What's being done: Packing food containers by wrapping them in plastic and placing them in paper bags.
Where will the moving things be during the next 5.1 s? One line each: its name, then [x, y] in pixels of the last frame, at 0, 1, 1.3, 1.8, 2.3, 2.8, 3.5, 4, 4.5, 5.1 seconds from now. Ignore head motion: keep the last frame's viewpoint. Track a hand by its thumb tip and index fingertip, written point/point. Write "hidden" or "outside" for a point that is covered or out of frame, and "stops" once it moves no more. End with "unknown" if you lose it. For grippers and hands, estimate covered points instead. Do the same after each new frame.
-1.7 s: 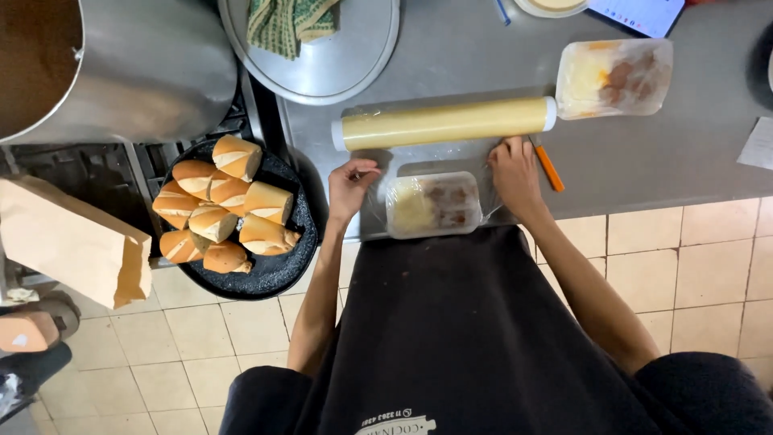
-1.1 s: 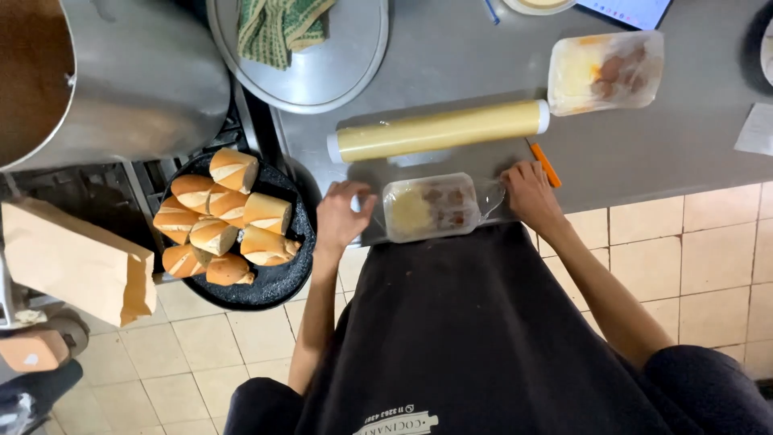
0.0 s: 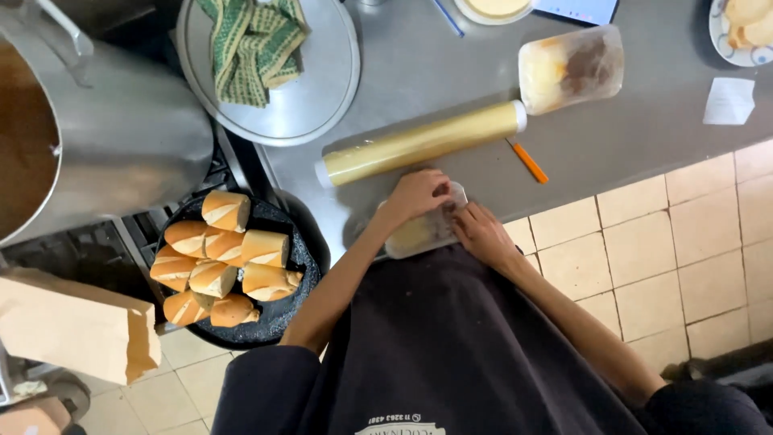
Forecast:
clear food container with mash and meatballs: [424, 222] [408, 229] [406, 227] [408, 223] [403, 225] [401, 226] [419, 203] [413, 216] [410, 216] [420, 216]
left hand: [450, 203]/[442, 195] [363, 238]/[361, 233] [361, 247]/[356, 244] [366, 244]/[364, 243] [365, 252]/[362, 249] [379, 266]/[374, 253] [432, 229]/[411, 188] [438, 227]/[445, 192] [371, 226]/[371, 227] [399, 181]/[392, 149]
right hand: [453, 228]/[456, 222] [355, 218]/[352, 218] [358, 215]/[353, 216] [360, 210]/[354, 210] [362, 208]/[354, 210] [382, 200]/[362, 206] [453, 217]/[451, 178] [467, 210]/[453, 198] [459, 204]/[456, 199] [513, 182]/[521, 172]

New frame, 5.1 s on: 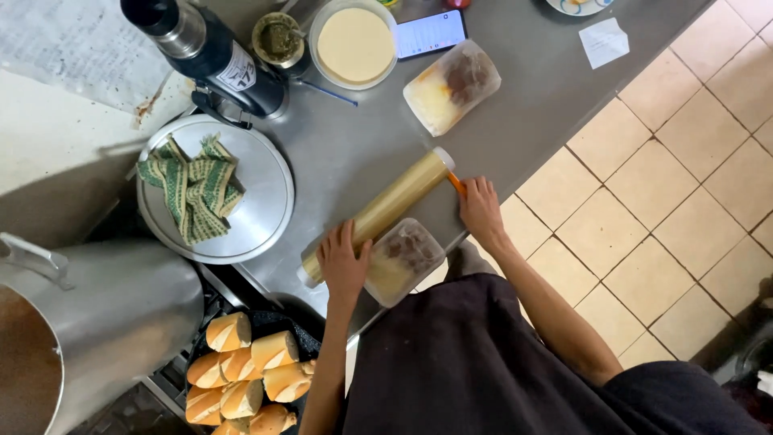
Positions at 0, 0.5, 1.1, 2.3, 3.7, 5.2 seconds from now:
clear food container with mash and meatballs: [402, 261] [402, 261] [407, 229] [433, 268] [530, 22] hidden
left hand: [368, 242]/[349, 220] [368, 241]/[352, 220] [372, 251]/[371, 249] [363, 254]/[392, 240] outside outside
right hand: [461, 193]/[463, 181] [461, 189]/[461, 176] [445, 202]/[448, 204] [488, 239]/[457, 226] [563, 29]/[540, 36] [703, 400]/[687, 400]

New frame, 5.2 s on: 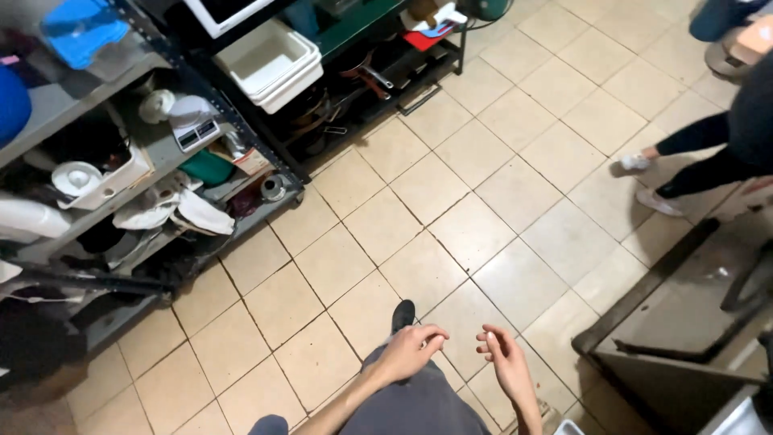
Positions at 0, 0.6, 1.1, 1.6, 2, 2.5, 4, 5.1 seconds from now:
left hand: [445, 345]/[449, 343] [343, 281]/[348, 278] unknown
right hand: [494, 342]/[488, 334] [427, 311]/[425, 308] [400, 176]/[404, 177] [456, 237]/[459, 245] [504, 276]/[508, 287] [679, 339]/[681, 349] [390, 412]/[384, 412] [263, 376]/[261, 366]

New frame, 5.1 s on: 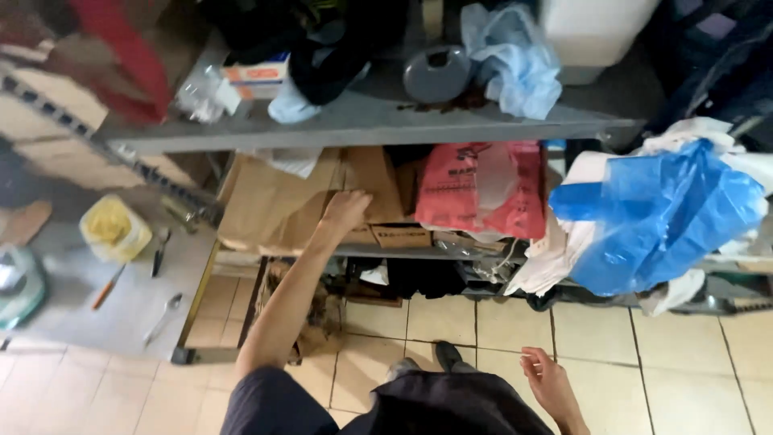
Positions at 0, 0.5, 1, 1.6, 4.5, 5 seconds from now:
right hand: [523, 360]/[523, 349] outside outside outside unknown

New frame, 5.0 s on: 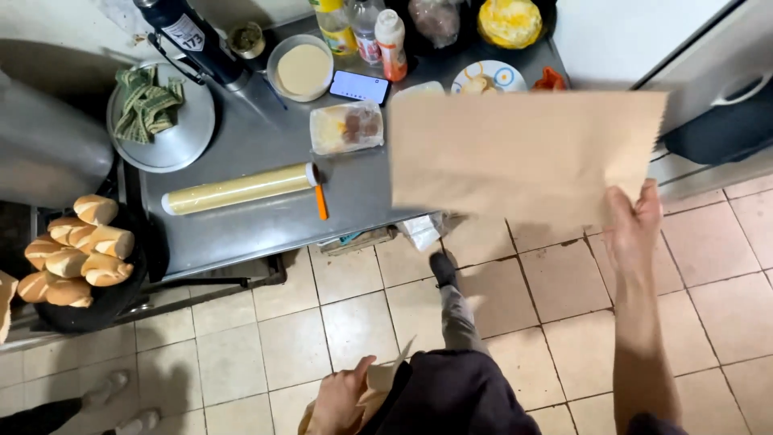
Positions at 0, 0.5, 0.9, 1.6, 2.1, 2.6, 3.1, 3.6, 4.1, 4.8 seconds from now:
roll of plastic wrap: [239, 188] [239, 188] [239, 188] [244, 161] [274, 122] [284, 115] [295, 125] stops
brown paper bag: [377, 384] [366, 309] [321, 301] [256, 326] [216, 312] [219, 300] [234, 305] [220, 304] [247, 328] [196, 328]
flat brown paper bag: [525, 155] [503, 114] [501, 109] [506, 101] stops
left hand: [369, 389]/[369, 358] [360, 300]/[354, 267] [301, 282]/[299, 274] [217, 323]/[220, 318] [167, 309]/[171, 302] [172, 295]/[176, 288] [191, 294]/[195, 285] [188, 293]/[182, 300] [224, 321]/[215, 333] [175, 338]/[171, 340]
right hand: [604, 192]/[614, 183] [547, 137]/[552, 138] [483, 127]/[497, 109] [267, 176]/[266, 149] [271, 145]/[291, 130] [276, 139]/[290, 119] [287, 178]/[271, 153] outside outside [208, 327]/[200, 315]

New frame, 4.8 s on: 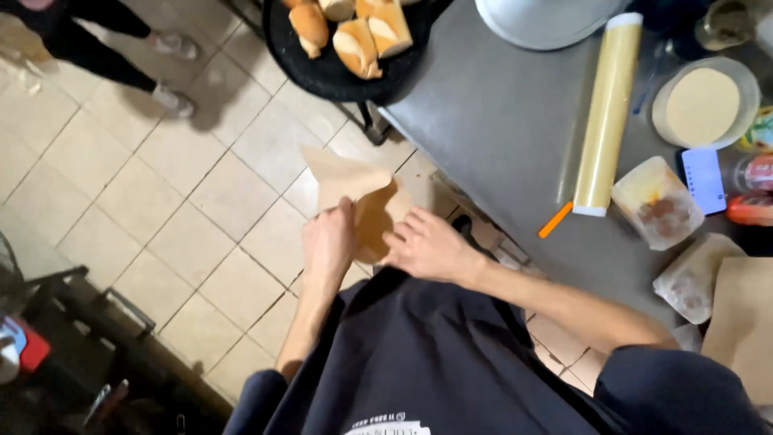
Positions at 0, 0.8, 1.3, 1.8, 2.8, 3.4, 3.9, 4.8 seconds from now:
wrapped food container with orange sauce stain: [657, 203] [657, 203] [657, 203] [657, 203] [698, 246] [686, 247] outside [520, 252]
brown paper bag: [359, 203] [477, 157] [472, 156] [517, 151] [527, 142] [527, 142] [527, 142] [518, 115]
left hand: [356, 224]/[351, 220] [493, 269]/[504, 243] [490, 201]/[517, 175] [520, 165]/[540, 150] [657, 210]/[654, 206] [665, 208]/[657, 203] [744, 267]/[743, 273] [545, 186]/[560, 169]
right hand: [389, 263]/[390, 236] [433, 217]/[433, 206] [521, 238]/[525, 233] [631, 258]/[614, 250] [715, 291]/[712, 294] [705, 285]/[694, 284] outside [558, 250]/[531, 232]

